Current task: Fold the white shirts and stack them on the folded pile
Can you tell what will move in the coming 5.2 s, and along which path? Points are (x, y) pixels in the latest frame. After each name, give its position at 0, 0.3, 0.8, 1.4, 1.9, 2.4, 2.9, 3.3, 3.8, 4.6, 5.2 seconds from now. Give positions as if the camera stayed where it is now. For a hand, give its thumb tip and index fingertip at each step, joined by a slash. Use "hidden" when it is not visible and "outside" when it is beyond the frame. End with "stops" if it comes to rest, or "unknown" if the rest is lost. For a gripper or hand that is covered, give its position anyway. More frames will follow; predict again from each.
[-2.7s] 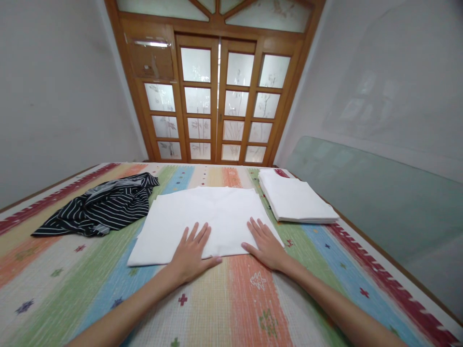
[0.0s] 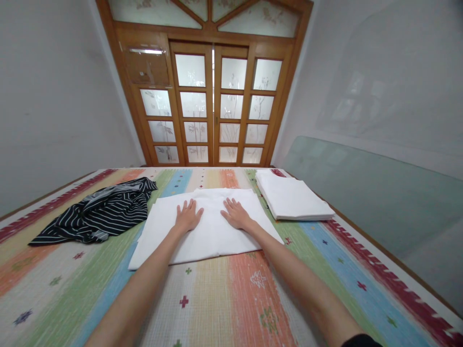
white shirt: (207, 223) (207, 223) (207, 223) (207, 223) (207, 223) (207, 223) (207, 223) (207, 223) (208, 224) (210, 236) (207, 235)
left hand: (201, 209)/(195, 202) (188, 206)/(181, 200) (178, 207)/(169, 202) (223, 249)/(220, 225) (207, 244)/(204, 225) (187, 242)/(182, 226) (189, 241)/(183, 225) (210, 228)/(208, 214) (194, 211)/(190, 203) (187, 237)/(181, 222) (225, 276)/(225, 246)
right hand: (222, 211)/(226, 202) (232, 201)/(239, 194) (241, 202)/(248, 194) (206, 205)/(206, 197) (220, 200)/(225, 193) (237, 204)/(241, 197) (240, 235)/(237, 221) (214, 234)/(210, 219) (226, 209)/(229, 200) (251, 242)/(252, 224) (207, 222)/(207, 210)

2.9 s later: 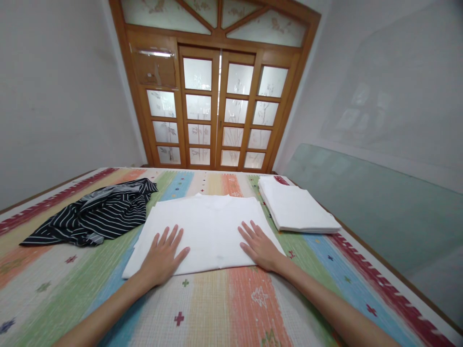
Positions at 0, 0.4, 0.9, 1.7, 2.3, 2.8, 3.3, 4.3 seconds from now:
white shirt: (208, 229) (208, 229) (208, 231) (210, 245) (207, 245) (207, 245) (213, 248) (212, 239)
left hand: (188, 250)/(182, 232) (210, 236)/(209, 221) (194, 218)/(191, 208) (186, 245)/(180, 229) (225, 292)/(225, 258) (221, 301)/(231, 275) (212, 299)/(218, 293) (177, 214)/(178, 212)
right hand: (241, 246)/(238, 230) (214, 243)/(211, 227) (227, 216)/(230, 206) (253, 253)/(254, 233) (207, 230)/(208, 217) (202, 211)/(208, 203) (215, 214)/(216, 209) (242, 222)/(238, 208)

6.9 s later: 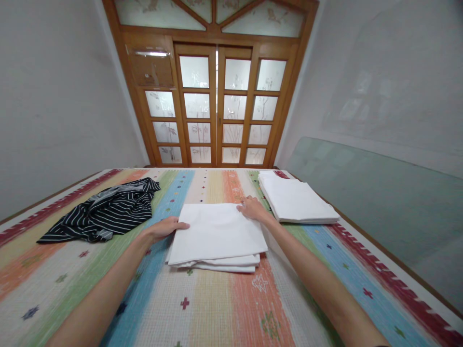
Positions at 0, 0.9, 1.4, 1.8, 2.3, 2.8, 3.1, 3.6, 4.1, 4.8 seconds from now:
left hand: (191, 229)/(191, 231) (196, 212)/(194, 196) (207, 217)/(204, 206) (197, 216)/(189, 206) (193, 220)/(185, 212) (186, 203)/(185, 203) (194, 205)/(190, 201) (188, 208)/(185, 202) (209, 218)/(209, 208) (209, 216)/(210, 208)
right hand: (239, 207)/(241, 203) (220, 213)/(221, 202) (217, 221)/(223, 208) (230, 215)/(242, 205) (239, 215)/(252, 207) (232, 217)/(237, 205) (226, 221)/(230, 208) (224, 238)/(220, 223) (227, 288)/(209, 269) (190, 304)/(180, 265)

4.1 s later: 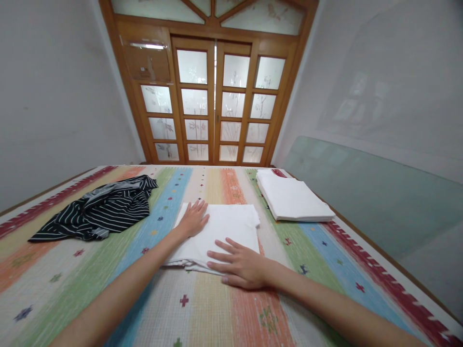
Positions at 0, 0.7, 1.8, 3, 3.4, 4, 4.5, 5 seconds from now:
white shirt: (214, 233) (214, 233) (216, 230) (223, 235) (232, 237) (283, 188) (297, 187) (294, 192)
left hand: (207, 216)/(208, 205) (207, 214)/(208, 206) (195, 232)/(180, 237) (200, 238)/(199, 232) (211, 241)/(207, 227) (264, 193)/(256, 182) (279, 191)/(273, 182) (278, 194)/(271, 186)
right hand: (226, 284)/(208, 267) (189, 301)/(178, 262) (249, 214)/(249, 208) (244, 234)/(241, 231) (255, 246)/(247, 224) (300, 192)/(298, 181) (312, 191)/(311, 182) (307, 196)/(308, 190)

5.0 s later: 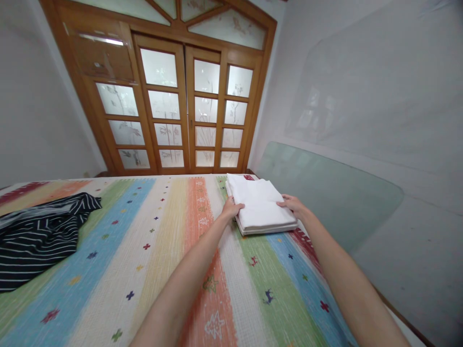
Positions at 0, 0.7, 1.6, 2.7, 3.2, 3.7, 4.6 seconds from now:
black striped shirt: (36, 237) (36, 237) (36, 237) (60, 248) (161, 257) (169, 259) (175, 257)
left hand: (246, 205)/(239, 196) (256, 217)/(256, 206) (213, 261)/(221, 256) (121, 248)/(127, 246) (214, 304)/(205, 303) (156, 225)/(154, 221) (117, 242)/(134, 233)
right hand: (275, 203)/(276, 197) (271, 201)/(270, 190) (239, 194)/(240, 189) unknown

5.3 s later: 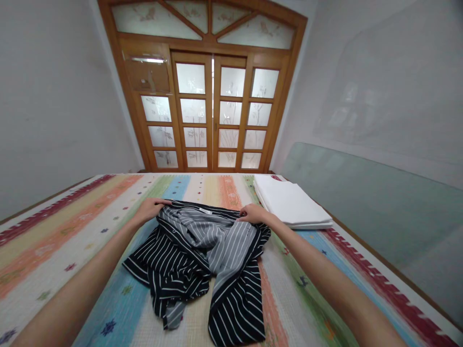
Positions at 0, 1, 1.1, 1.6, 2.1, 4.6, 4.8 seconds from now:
black striped shirt: (203, 258) (203, 248) (203, 248) (202, 231) stops
left hand: (163, 206)/(170, 206) (153, 221)/(166, 220) (152, 218)/(164, 218) (176, 182)/(174, 173) (202, 202)/(201, 200) (137, 228)/(135, 225) (167, 281)/(168, 272)
right hand: (238, 220)/(240, 217) (251, 206)/(248, 208) (250, 207)/(249, 211) (234, 183)/(231, 182) (229, 199)/(234, 198) (264, 228)/(267, 215) (278, 251)/(271, 232)

